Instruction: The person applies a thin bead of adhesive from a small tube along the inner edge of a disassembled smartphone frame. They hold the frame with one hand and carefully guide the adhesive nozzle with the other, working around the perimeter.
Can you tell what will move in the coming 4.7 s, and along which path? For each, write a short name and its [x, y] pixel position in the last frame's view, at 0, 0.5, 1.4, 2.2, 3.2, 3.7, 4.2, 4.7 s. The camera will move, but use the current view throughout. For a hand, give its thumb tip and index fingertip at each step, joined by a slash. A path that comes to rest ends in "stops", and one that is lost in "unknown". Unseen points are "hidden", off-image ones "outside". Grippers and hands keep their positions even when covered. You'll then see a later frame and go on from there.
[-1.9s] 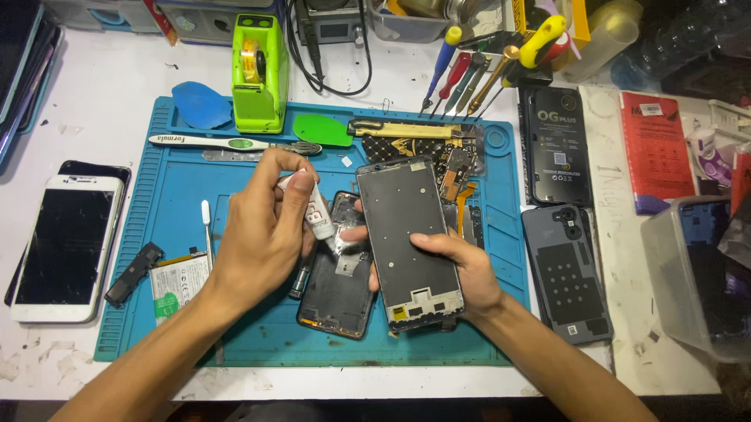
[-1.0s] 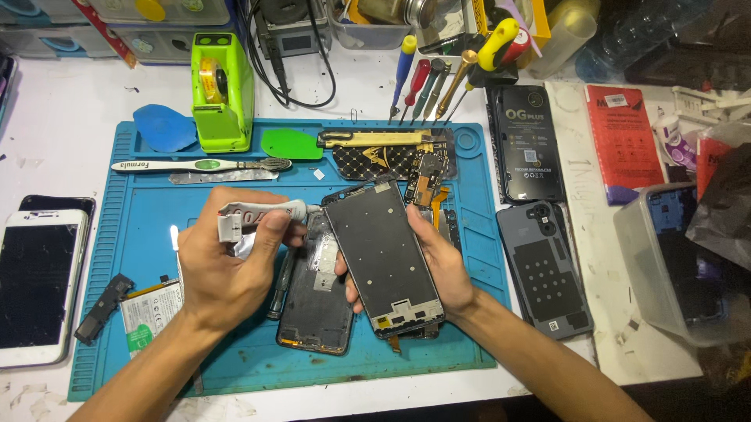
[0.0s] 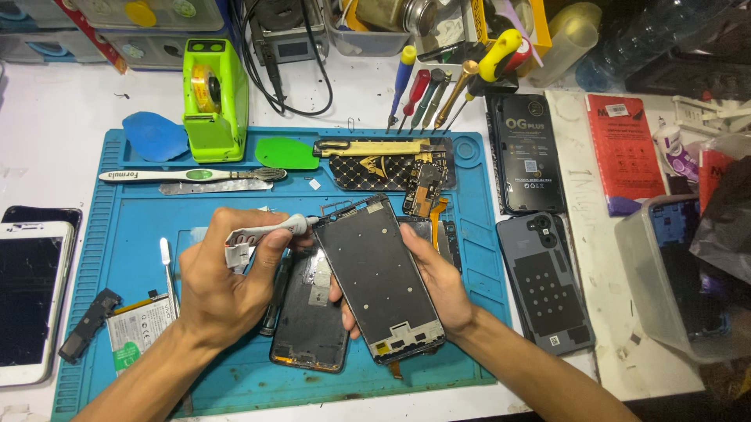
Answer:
left hand: [280, 241]/[272, 224] [278, 238]/[274, 226] [275, 237]/[273, 226] [273, 234]/[276, 234] [271, 234]/[278, 242] stops
right hand: [404, 230]/[328, 266] [402, 229]/[327, 265] [403, 227]/[327, 263] [402, 230]/[327, 281] stops

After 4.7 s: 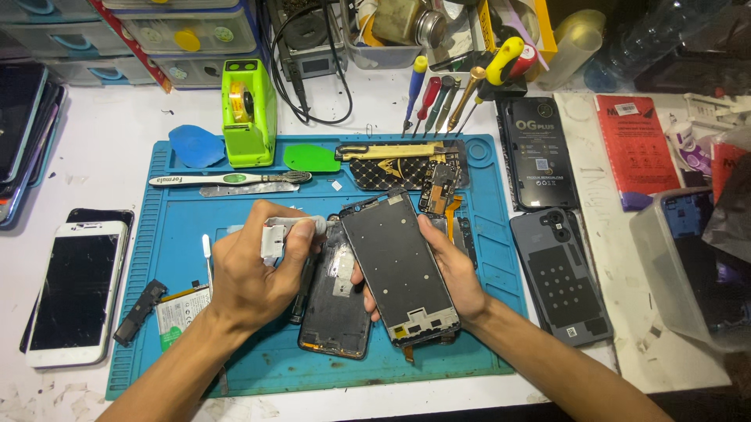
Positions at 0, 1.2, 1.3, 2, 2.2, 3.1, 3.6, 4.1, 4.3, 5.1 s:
small white adhesive tube: [291, 229] [291, 229] [293, 228] [296, 233] [295, 231] [295, 234] [297, 236] [300, 238] stops
left hand: [302, 226]/[306, 234] [302, 228]/[306, 231] [302, 227]/[306, 229] [310, 231]/[312, 233] [307, 229]/[309, 231] [309, 232]/[311, 232] [311, 238]/[313, 238] [316, 238]/[318, 238] stops

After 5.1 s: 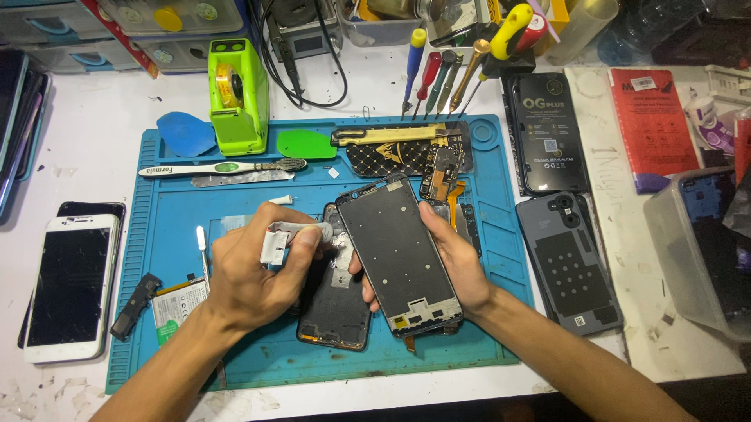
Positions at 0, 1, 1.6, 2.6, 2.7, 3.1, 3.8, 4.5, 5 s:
left hand: [310, 234]/[314, 232] [312, 238]/[317, 237] [312, 237]/[316, 235] [315, 241]/[320, 242] [316, 241]/[322, 241] [317, 241]/[322, 243] [321, 242]/[327, 249] [320, 237]/[329, 245] [320, 235]/[330, 242]

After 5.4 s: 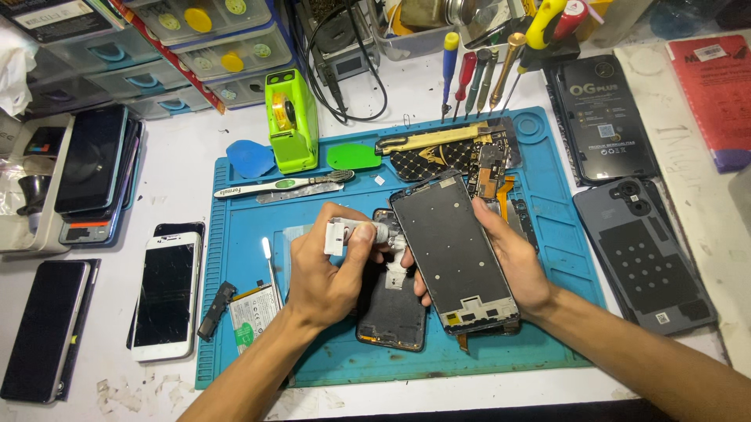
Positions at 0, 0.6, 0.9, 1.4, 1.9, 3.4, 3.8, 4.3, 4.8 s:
small white adhesive tube: [352, 232] [353, 232] [365, 229] [368, 234] stops
left hand: [365, 229]/[373, 238] [368, 231]/[377, 239] [383, 228]/[389, 241] [385, 234]/[393, 244] [386, 234]/[394, 244] [385, 235]/[391, 243] stops
right hand: [481, 202]/[407, 249] [483, 198]/[408, 243] [486, 199]/[417, 218] [487, 202]/[418, 213] [486, 207]/[418, 220] [484, 203]/[416, 216] [484, 205]/[415, 217] [484, 209]/[416, 218] [484, 215]/[418, 224]

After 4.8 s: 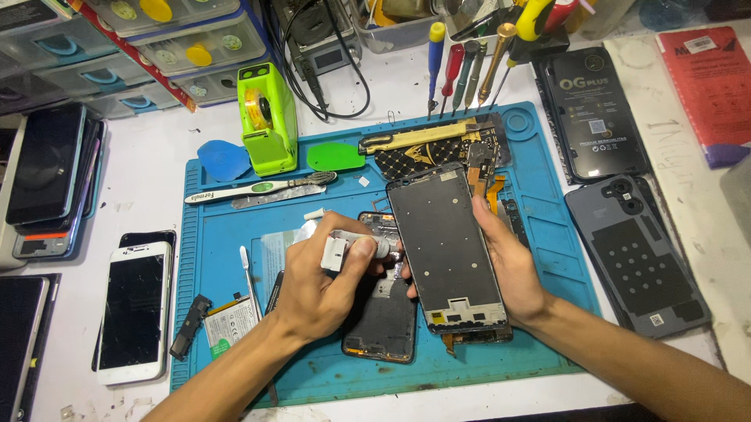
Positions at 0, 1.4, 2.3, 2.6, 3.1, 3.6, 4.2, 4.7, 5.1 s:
small white adhesive tube: [351, 247] [349, 249] [361, 263] [359, 263] [358, 262] [361, 266] [371, 278] [370, 277] [375, 285]
left hand: [367, 245]/[376, 248] [365, 246]/[374, 249] [381, 266]/[382, 265] [380, 267]/[380, 265] [378, 266]/[378, 264] [383, 268]/[384, 269] [394, 283]/[393, 285] [391, 281]/[390, 283] [396, 288]/[398, 287]
right hand: [475, 220]/[405, 231] [475, 219]/[405, 236] [481, 201]/[405, 236] stops

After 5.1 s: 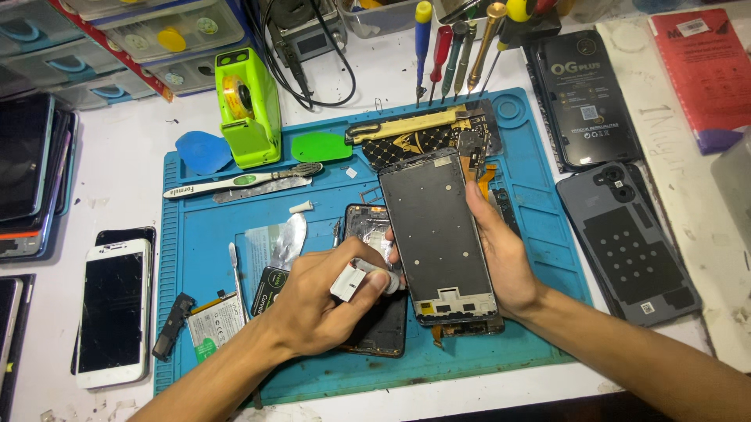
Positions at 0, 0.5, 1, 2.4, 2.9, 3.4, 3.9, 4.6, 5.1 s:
small white adhesive tube: [360, 280] [366, 286] [371, 292] [370, 290] [368, 288] [369, 291] [364, 283] stops
left hand: [383, 283]/[385, 281] [390, 292]/[390, 288] [394, 298]/[391, 296] [391, 296]/[390, 294] [392, 295]/[389, 292] [391, 296]/[389, 297] [386, 289]/[386, 288] stops
right hand: [470, 188]/[392, 216] [475, 186]/[396, 212] [482, 183]/[398, 215] [482, 183]/[400, 202] stops

